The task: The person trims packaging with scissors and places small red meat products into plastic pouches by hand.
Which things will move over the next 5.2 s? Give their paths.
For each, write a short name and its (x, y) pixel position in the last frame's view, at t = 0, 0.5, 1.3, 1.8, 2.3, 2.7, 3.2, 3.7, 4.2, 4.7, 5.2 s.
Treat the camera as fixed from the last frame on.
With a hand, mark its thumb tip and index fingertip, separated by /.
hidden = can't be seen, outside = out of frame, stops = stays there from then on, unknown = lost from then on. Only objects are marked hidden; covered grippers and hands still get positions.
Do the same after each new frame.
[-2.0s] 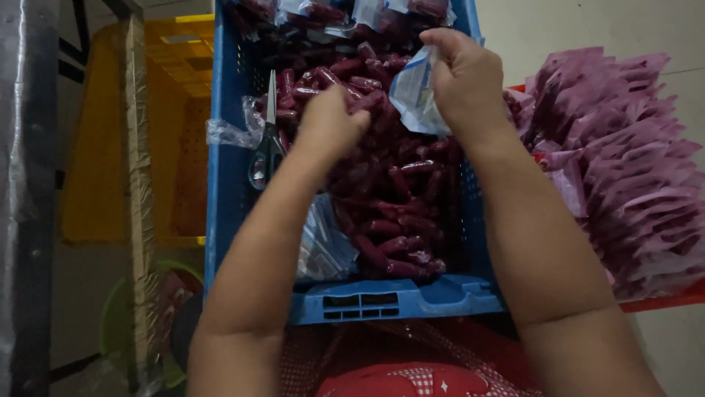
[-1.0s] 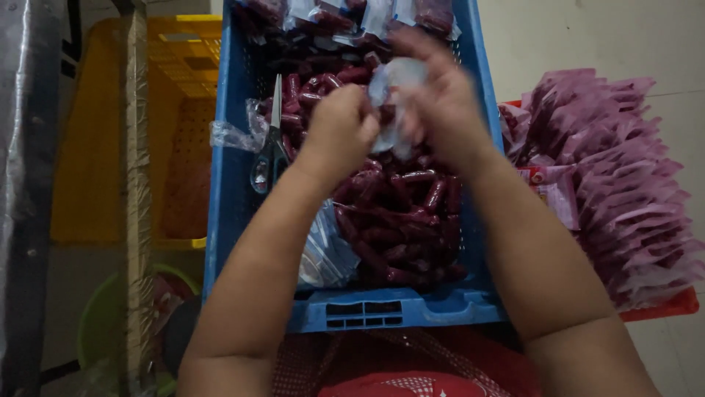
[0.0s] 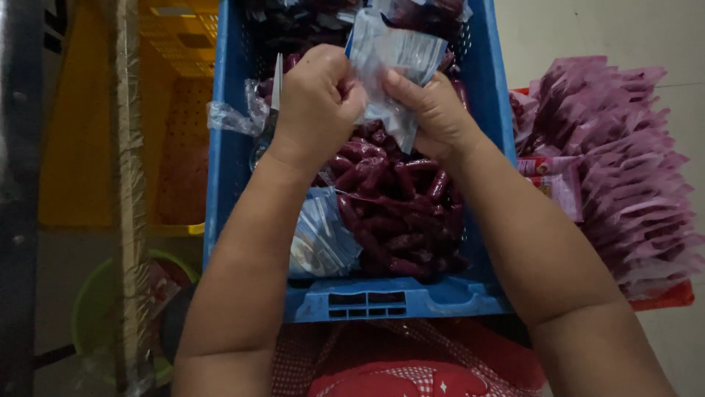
clear and blue plastic pouch: (394, 75) (386, 73) (406, 45) (384, 62) (358, 90) (370, 79) (394, 63) (383, 68) (357, 110) (360, 108) (359, 103)
small red sausage: (377, 94) (382, 97) (404, 81) (388, 105) (364, 129) (370, 125) (376, 120) (382, 116) hidden hidden hidden
small red sausage: hidden hidden (364, 159) (297, 96) (327, 96) (359, 91) (395, 85) (389, 93) hidden hidden hidden
small red sausage: hidden hidden hidden hidden hidden hidden (354, 150) (305, 70) (332, 107) (351, 108) hidden
left hand: (347, 82)/(336, 92) (354, 87)/(333, 99) (355, 180)/(369, 158) (276, 91)/(272, 91) (331, 96)/(324, 90) (307, 110)/(284, 105) (350, 168)/(341, 142) (301, 92)/(308, 81) (337, 122)/(328, 107) (347, 123)/(338, 110) (360, 114)/(345, 110)
right hand: (385, 80)/(376, 67) (398, 89)/(374, 72) (450, 26)/(398, 25) (428, 38)/(384, 44) (369, 80)/(357, 79) (381, 69)/(382, 76) (444, 29)/(388, 37) (428, 35)/(381, 49) (362, 88)/(354, 94) (371, 81)/(362, 91) (377, 83)/(355, 87)

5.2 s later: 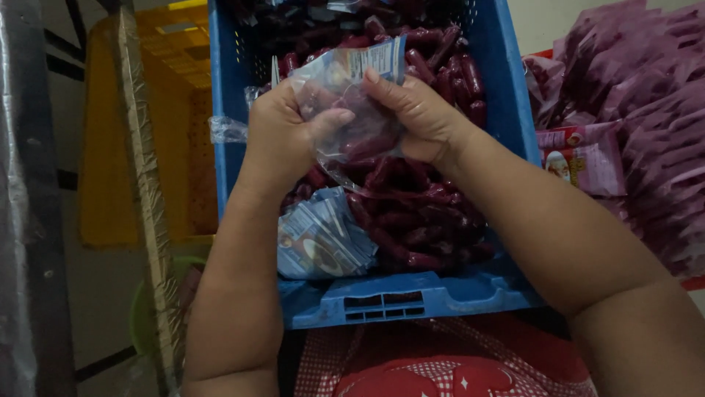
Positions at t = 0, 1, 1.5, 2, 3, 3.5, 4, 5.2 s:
clear and blue plastic pouch: (350, 101) (363, 89) (410, 27) (395, 47) (360, 99) (370, 88) (411, 39) (373, 95)
left hand: (351, 113)/(336, 111) (318, 99)/(303, 74) (309, 80)/(310, 84) (327, 112)/(318, 96) (344, 96)/(330, 89) (323, 86)/(308, 94) (289, 51)/(283, 79) (332, 105)/(328, 96)
right hand: (365, 78)/(347, 83) (367, 73)/(348, 73) outside outside/(384, 28) (366, 71)/(364, 76) (383, 50)/(364, 59) outside (407, 48)/(361, 69)

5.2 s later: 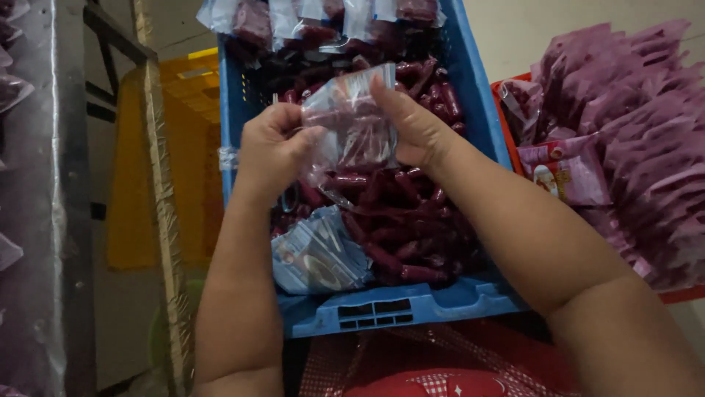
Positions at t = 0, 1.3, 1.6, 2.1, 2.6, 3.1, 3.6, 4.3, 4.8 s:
clear and blue plastic pouch: (352, 121) (353, 103) (357, 100) (331, 116) (321, 109) (278, 91) hidden hidden hidden
bunch of pink casing scraps: hidden (187, 147) (226, 160) hidden hidden hidden hidden hidden hidden
left hand: (319, 132)/(316, 124) (174, 130)/(171, 134) (194, 150)/(205, 157) (312, 106)/(304, 86) (312, 116)/(291, 90) (279, 53)/(275, 51) unknown
right hand: (373, 82)/(341, 101) (385, 68)/(382, 67) (388, 91)/(387, 92) (366, 70)/(352, 81) (369, 67)/(337, 86) (405, 48)/(367, 76) (405, 67)/(402, 63) (318, 218)/(316, 198) (314, 213)/(303, 209)

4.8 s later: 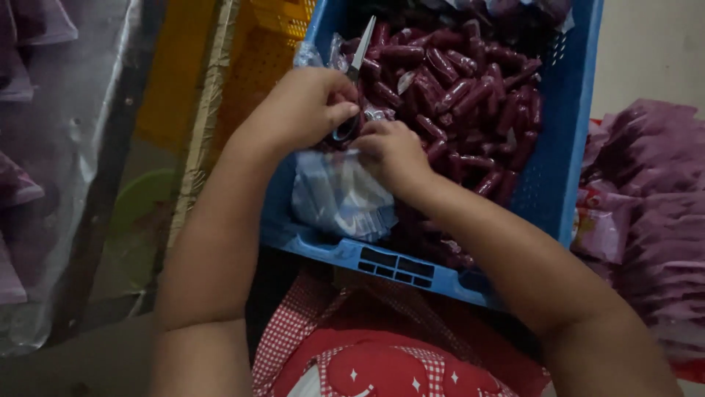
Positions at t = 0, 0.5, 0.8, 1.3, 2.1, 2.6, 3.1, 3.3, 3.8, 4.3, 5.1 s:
clear and blue plastic pouch: (344, 190) (400, 110) (466, 82) (541, 51) (497, 70) (467, 65) (460, 55) (465, 38) (477, 40) (506, 12) (511, 16)
small red sausage: hidden hidden hidden hidden (419, 45) (441, 66) (464, 89) (465, 71) (472, 70) (498, 67) (480, 74)
left hand: (354, 106)/(354, 104) (372, 104)/(358, 103) (509, 38)/(468, 51) (540, 49)/(537, 40) (406, 57)/(405, 41) (452, 96)/(456, 92) (444, 78)/(433, 73) (449, 68)/(438, 64) (462, 70)/(450, 72) (417, 70)/(430, 50) (404, 66)/(397, 25)
right hand: (359, 157)/(351, 147) (418, 91)/(418, 76) (515, 41)/(488, 44) (544, 33)/(548, 48) (515, 62)/(503, 38) (475, 53)/(471, 35) (528, 32)/(538, 27) (481, 55)/(466, 63) (484, 60)/(484, 56) (542, 21)/(516, 27) (523, 26)/(502, 26)

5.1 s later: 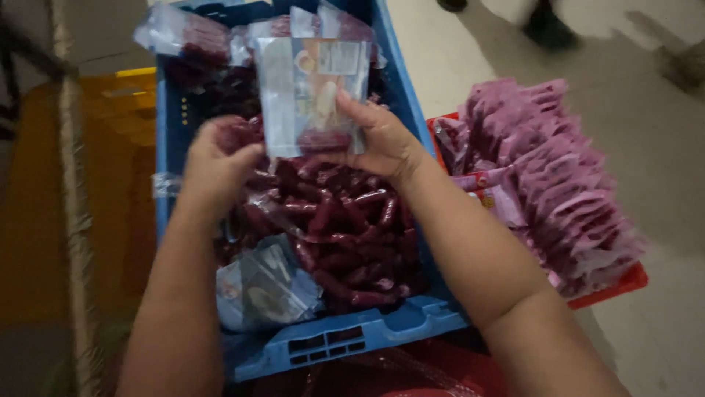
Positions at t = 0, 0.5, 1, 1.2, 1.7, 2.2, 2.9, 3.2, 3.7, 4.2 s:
clear and blue plastic pouch: (313, 97) (302, 117) (292, 131) (298, 129) (327, 95) (318, 101) (295, 137) (299, 142) (298, 144) (297, 134)
small red sausage: (324, 141) (313, 156) hidden hidden hidden hidden hidden hidden hidden hidden
small red sausage: (240, 135) (224, 132) (273, 147) hidden hidden hidden hidden hidden hidden hidden
left hand: (266, 152)/(243, 121) (227, 138)/(215, 118) (292, 151)/(278, 150) (286, 139)/(277, 135) (271, 142)/(243, 136) (323, 175)/(319, 148) (282, 137)/(266, 131) (299, 141)/(290, 129) (298, 150)/(289, 152) (291, 139)/(265, 155)
right hand: (334, 94)/(320, 97) (321, 107)/(310, 114) (310, 121)/(294, 132) (306, 122)/(297, 127) (333, 96)/(314, 99) (359, 73)/(303, 82) (310, 109)/(292, 126) (303, 126)/(301, 139) (305, 127)/(302, 139) (313, 117)/(298, 128)

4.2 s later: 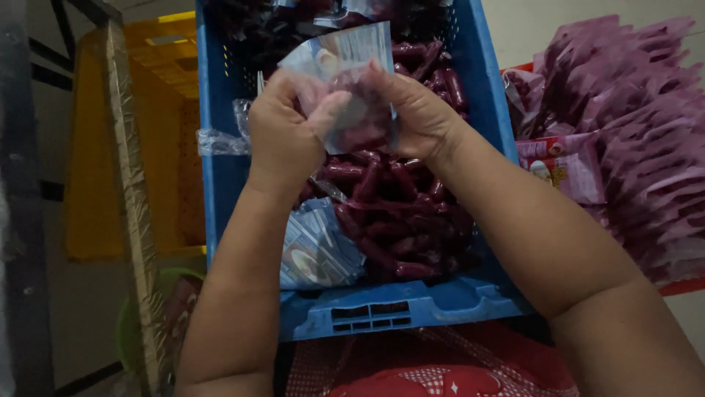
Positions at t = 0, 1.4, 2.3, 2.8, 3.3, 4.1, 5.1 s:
clear and blue plastic pouch: (347, 88) (373, 56) (348, 101) (400, 48) (377, 64) (344, 117) (377, 80)
small red sausage: hidden hidden hidden hidden (291, 83) (323, 101) hidden
left hand: (340, 94)/(311, 113) (324, 137)/(328, 122) (311, 96)/(292, 121) (387, 146)/(364, 121) (288, 99)/(283, 87) (328, 99)/(314, 114) (186, 123)/(193, 118)
right hand: (367, 67)/(348, 81) (426, 14)/(375, 21) (357, 76)/(342, 78) (468, 1)/(395, 23) (449, 1)/(367, 14) (349, 87)/(340, 96) (377, 79)/(373, 68)

